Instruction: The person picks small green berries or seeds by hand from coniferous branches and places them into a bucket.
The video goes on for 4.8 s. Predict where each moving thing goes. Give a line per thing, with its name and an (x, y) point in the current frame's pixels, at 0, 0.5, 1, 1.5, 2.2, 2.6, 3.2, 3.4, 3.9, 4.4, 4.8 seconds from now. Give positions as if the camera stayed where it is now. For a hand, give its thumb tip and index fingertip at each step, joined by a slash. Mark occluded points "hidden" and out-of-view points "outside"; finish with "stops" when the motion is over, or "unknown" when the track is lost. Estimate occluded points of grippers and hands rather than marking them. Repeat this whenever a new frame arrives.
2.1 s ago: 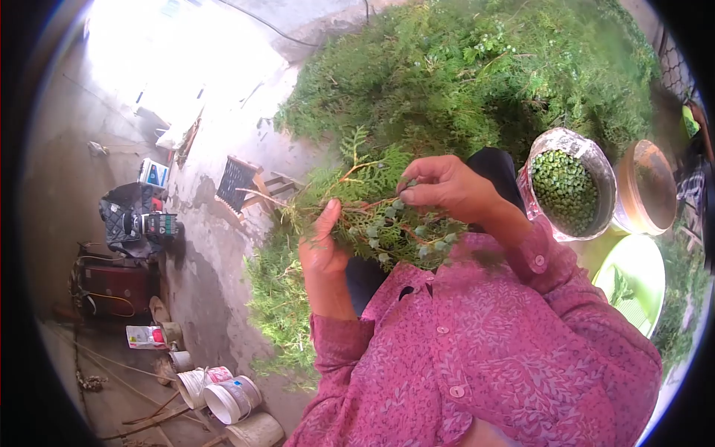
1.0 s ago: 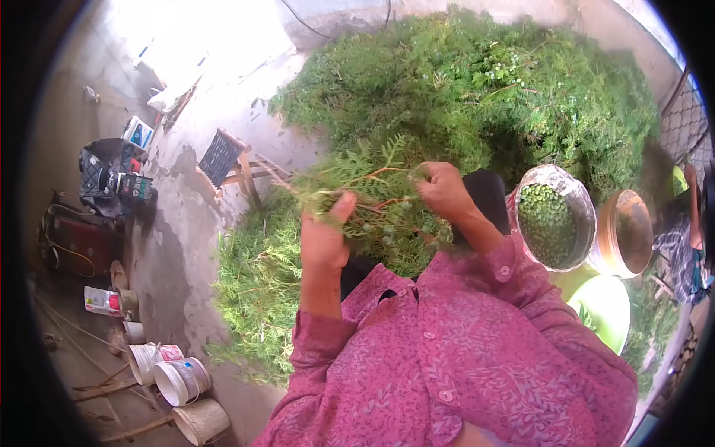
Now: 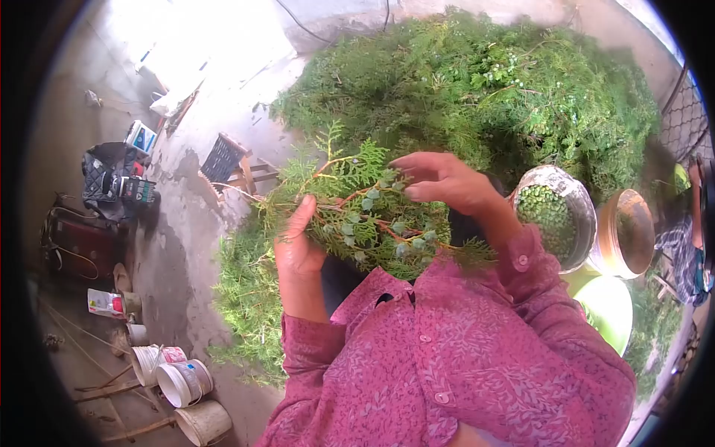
large conifer branch: (355, 207) (357, 206) (339, 204) (359, 205) (354, 204) (355, 204) (299, 202) (314, 198) (326, 205) (312, 208) (332, 203)
left hand: (308, 198)/(313, 186) (318, 198)/(306, 181) (294, 195)/(295, 183) (320, 195)/(309, 178) (320, 195)/(305, 184) (333, 198)/(320, 187) (260, 202)/(257, 195) (269, 198)/(272, 187) (267, 209)/(268, 188) (274, 206)/(273, 189) (280, 205)/(290, 190)
right hand: (412, 187)/(397, 167) (400, 181)/(396, 172) (553, 200)/(563, 203) (410, 179)/(399, 187) (407, 184)/(403, 187) (375, 199)/(379, 190) (546, 171)/(549, 162) (535, 188)/(543, 174) (416, 213)/(400, 205) (452, 163)/(445, 166) (548, 224)/(552, 220)

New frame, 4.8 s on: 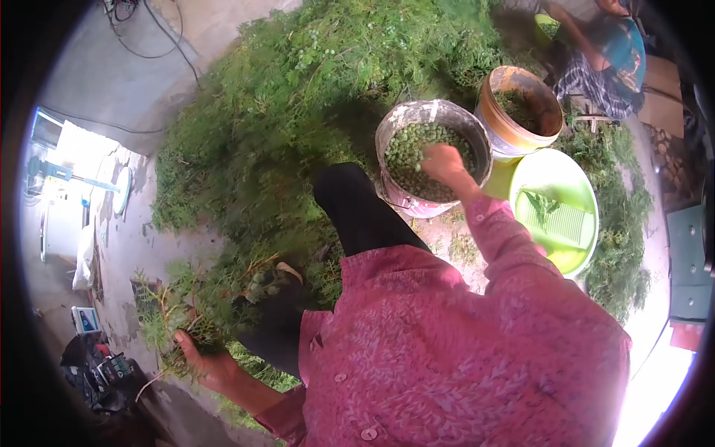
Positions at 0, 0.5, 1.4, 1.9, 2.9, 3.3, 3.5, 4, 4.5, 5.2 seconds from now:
large conifer branch: (212, 304) (228, 296) (240, 278) (258, 261) (200, 322) (201, 325) (203, 324) (199, 332) (208, 320) (212, 311)
left hand: (177, 337)/(179, 317) (193, 321)/(196, 309) (205, 299)/(210, 288) (213, 280)/(220, 273) (185, 352)/(187, 340) (193, 345)/(195, 335) (192, 345)/(195, 335) (179, 353)/(177, 346) (194, 333)/(194, 323) (205, 322)/(204, 313)
right hand: (426, 163)/(428, 155) (456, 157)/(455, 163) (454, 156)/(455, 159) (454, 149)/(456, 153) (261, 289)/(260, 282) (225, 305)/(226, 300) (231, 292)/(234, 290) (269, 270)/(266, 264) (240, 323)/(246, 317) (239, 315)/(235, 296)

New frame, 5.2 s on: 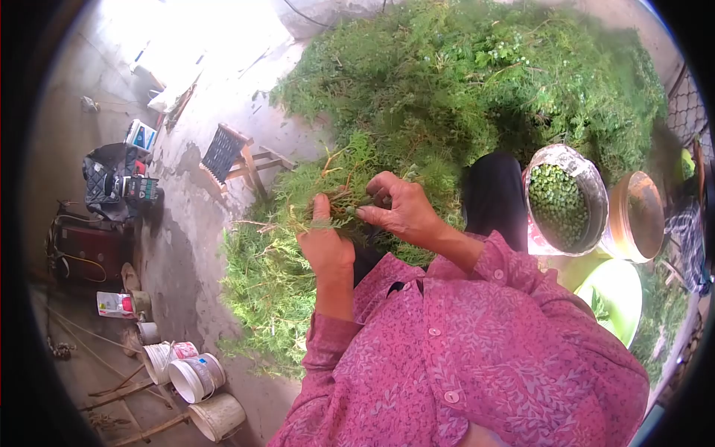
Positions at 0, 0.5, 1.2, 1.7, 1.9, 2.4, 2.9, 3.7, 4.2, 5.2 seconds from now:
left hand: (320, 197)/(320, 189) (324, 195)/(328, 186) (312, 202)/(311, 195) (319, 193)/(321, 185) (305, 197)/(309, 189) (327, 195)/(320, 186) (335, 195)/(329, 188) (330, 191)/(329, 183) (332, 197)/(332, 192) (291, 201)/(301, 195)
right hand: (364, 214)/(370, 195) (370, 205)/(373, 198) (374, 198)/(369, 200) (368, 211)/(369, 208) (393, 184)/(389, 185) (379, 206)/(374, 192) (374, 230)/(373, 210) (380, 217)/(384, 221) (365, 228)/(366, 212) (572, 179)/(576, 178)

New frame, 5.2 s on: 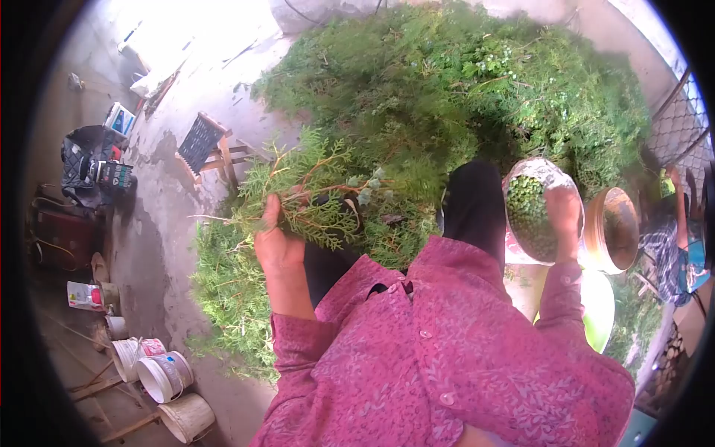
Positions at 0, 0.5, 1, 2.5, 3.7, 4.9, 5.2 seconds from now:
large conifer branch: (316, 196) (330, 187) (332, 195) (317, 196) (329, 203) (300, 205) (292, 228)
left hand: (271, 196)/(282, 190) (286, 188)/(294, 180) (285, 197)/(294, 190) (274, 200)/(281, 195) (285, 200)/(288, 192) (316, 222)/(297, 203) (288, 260)/(300, 231)
right hand: (552, 191)/(555, 190) (437, 200)/(442, 156) (384, 223)/(376, 208) (413, 205)/(416, 184) (394, 224)/(389, 220) (399, 188)/(398, 192) (447, 142)/(445, 142)

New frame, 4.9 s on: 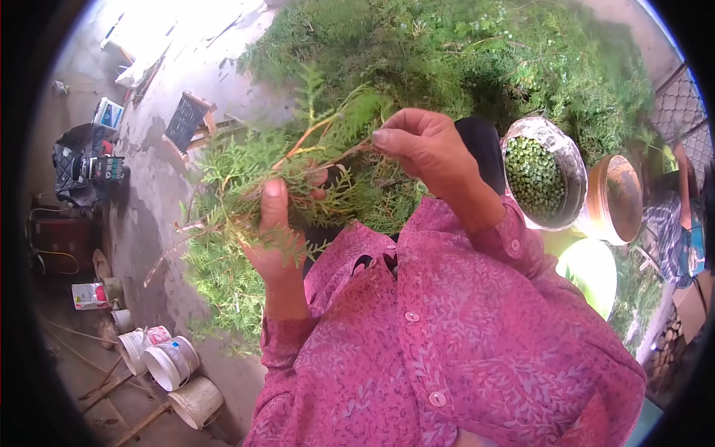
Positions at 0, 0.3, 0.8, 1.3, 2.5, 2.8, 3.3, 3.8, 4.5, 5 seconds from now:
large conifer branch: (290, 173) (283, 197) (223, 244) (270, 157) stops
small conifer sprig: hidden hidden hidden hidden hidden hidden (347, 71) (347, 71) (362, 76) (333, 15)
left hand: (282, 182)/(262, 163) (251, 227)/(264, 192) (204, 263)/(206, 274) (189, 194)/(188, 195) (297, 59)/(299, 63) (346, 100)/(345, 95) (350, 101)/(353, 94) (352, 100)/(354, 91) (358, 98)/(352, 90) (362, 53)/(374, 66)
right hand: (379, 140)/(378, 145) (434, 91)/(433, 91) (542, 159)/(545, 155) (409, 98)/(414, 97) (378, 177)/(379, 182) (359, 173)/(358, 174) (358, 181)/(358, 183) (346, 142)/(346, 145) (388, 107)/(391, 109) (358, 46)/(361, 50)

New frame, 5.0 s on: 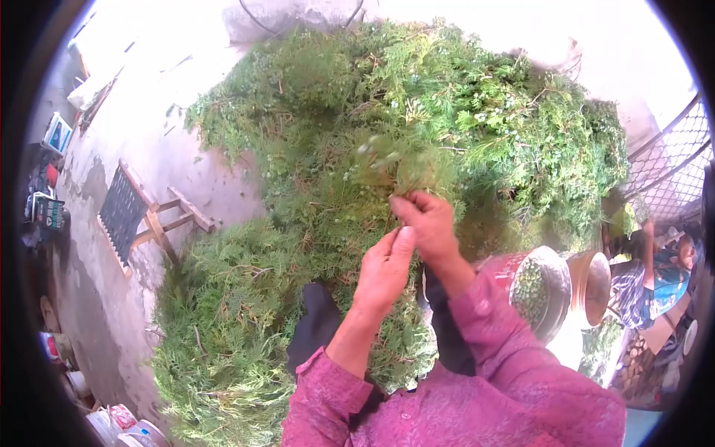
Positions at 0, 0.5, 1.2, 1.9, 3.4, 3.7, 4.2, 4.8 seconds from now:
small conifer sprig: (389, 170) (406, 185) (422, 188) (409, 178) (388, 175) (403, 182) (409, 184) (349, 182)
handful of green berries: hidden hidden hidden hidden (430, 177) (430, 180) (418, 190) (420, 188)
left hand: (409, 231)/(412, 235) (372, 201)/(389, 192) (367, 190)/(368, 188) (359, 187)/(361, 187) (323, 190)/(325, 196) (338, 196)/(341, 199) (342, 200)/(344, 206) (297, 193)/(302, 196)
right hand: (396, 203)/(396, 207) (394, 206)/(393, 186) (399, 206)/(393, 183) (396, 189)/(393, 199) (436, 160)/(429, 156) (409, 185)/(408, 167) (397, 199)/(395, 182) (418, 177)/(410, 171)

